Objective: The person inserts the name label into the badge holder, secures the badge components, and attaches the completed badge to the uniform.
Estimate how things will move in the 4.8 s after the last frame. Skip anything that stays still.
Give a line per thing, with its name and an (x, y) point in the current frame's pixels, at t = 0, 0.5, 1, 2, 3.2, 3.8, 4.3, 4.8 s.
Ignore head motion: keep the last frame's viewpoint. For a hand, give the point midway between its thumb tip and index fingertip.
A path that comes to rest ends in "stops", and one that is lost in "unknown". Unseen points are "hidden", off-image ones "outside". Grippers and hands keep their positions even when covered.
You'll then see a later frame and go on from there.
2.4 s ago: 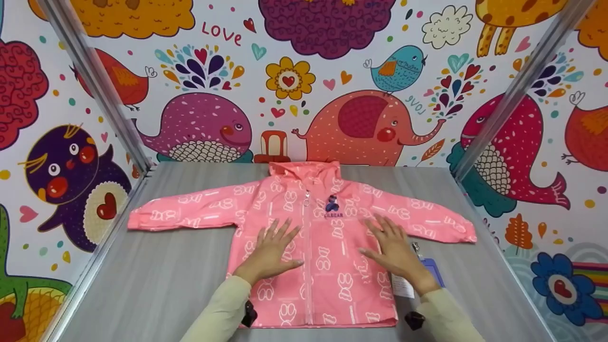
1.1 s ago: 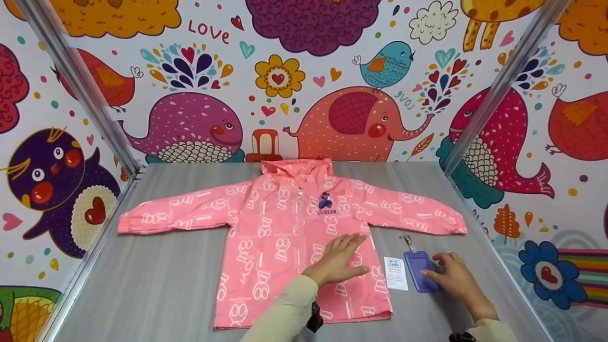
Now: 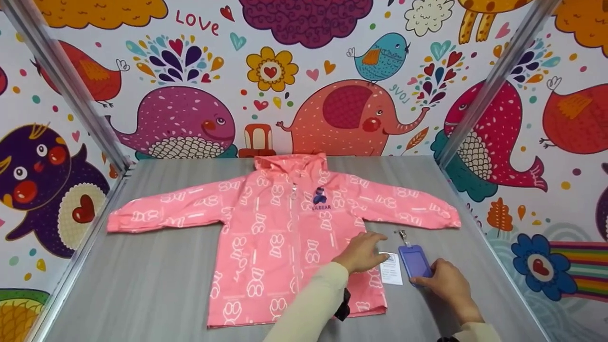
blue badge holder: (415, 262) (415, 261) (418, 260) (416, 262) (381, 240) (335, 236) (303, 242) (291, 246)
metal badge clip with clear strap: (403, 237) (402, 235) (403, 235) (402, 234) (369, 213) (327, 209) (296, 210) (287, 214)
left hand: (388, 251) (402, 262) (399, 260) (397, 259) (362, 234) (320, 227) (290, 229) (279, 232)
right hand: (421, 281) (421, 279) (425, 277) (434, 275) (399, 253) (351, 248) (318, 254) (307, 259)

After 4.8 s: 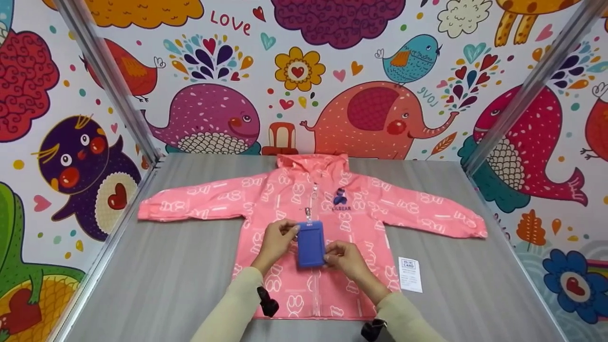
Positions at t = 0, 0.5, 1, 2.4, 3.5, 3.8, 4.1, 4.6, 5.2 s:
left hand: (299, 230) (302, 233) (305, 234) (305, 224) (313, 222) stops
right hand: (324, 259) (329, 236) (317, 211) (311, 205) (309, 205) (308, 203) (308, 204) (307, 204) (310, 201)

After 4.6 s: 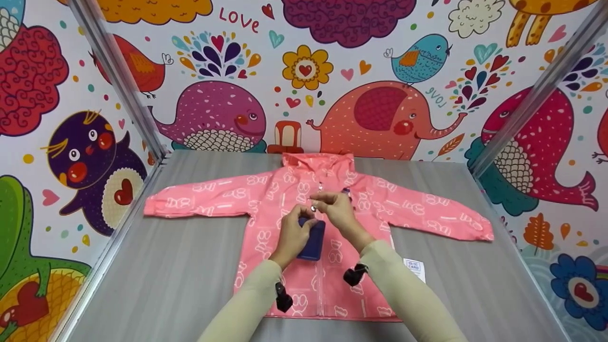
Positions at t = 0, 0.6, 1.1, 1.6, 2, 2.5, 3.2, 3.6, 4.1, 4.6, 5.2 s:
metal badge clip with clear strap: (313, 208) (318, 205) (320, 203) (320, 202) (319, 203) (320, 202) (332, 204) (342, 217) (344, 229) stops
left hand: (315, 222) (316, 219) (314, 219) (306, 222) (307, 224) (306, 226) (303, 226) stops
right hand: (312, 203) (316, 200) (318, 197) (318, 197) (316, 199) (319, 199) (333, 203) (347, 215) (351, 225) (355, 228) (355, 230)

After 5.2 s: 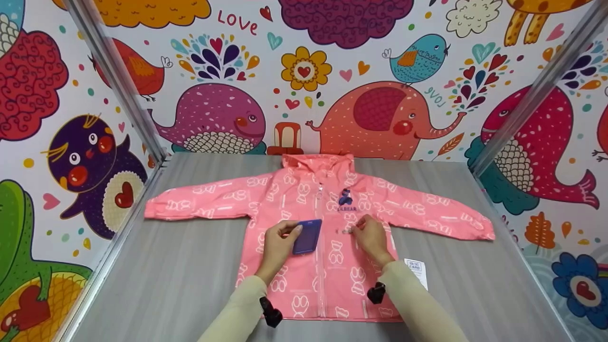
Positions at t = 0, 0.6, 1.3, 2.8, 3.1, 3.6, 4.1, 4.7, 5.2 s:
left hand: (302, 229) (303, 230) (308, 230) (301, 240) stops
right hand: (355, 231) (338, 219) (320, 225) (329, 229) (328, 235) (326, 239) stops

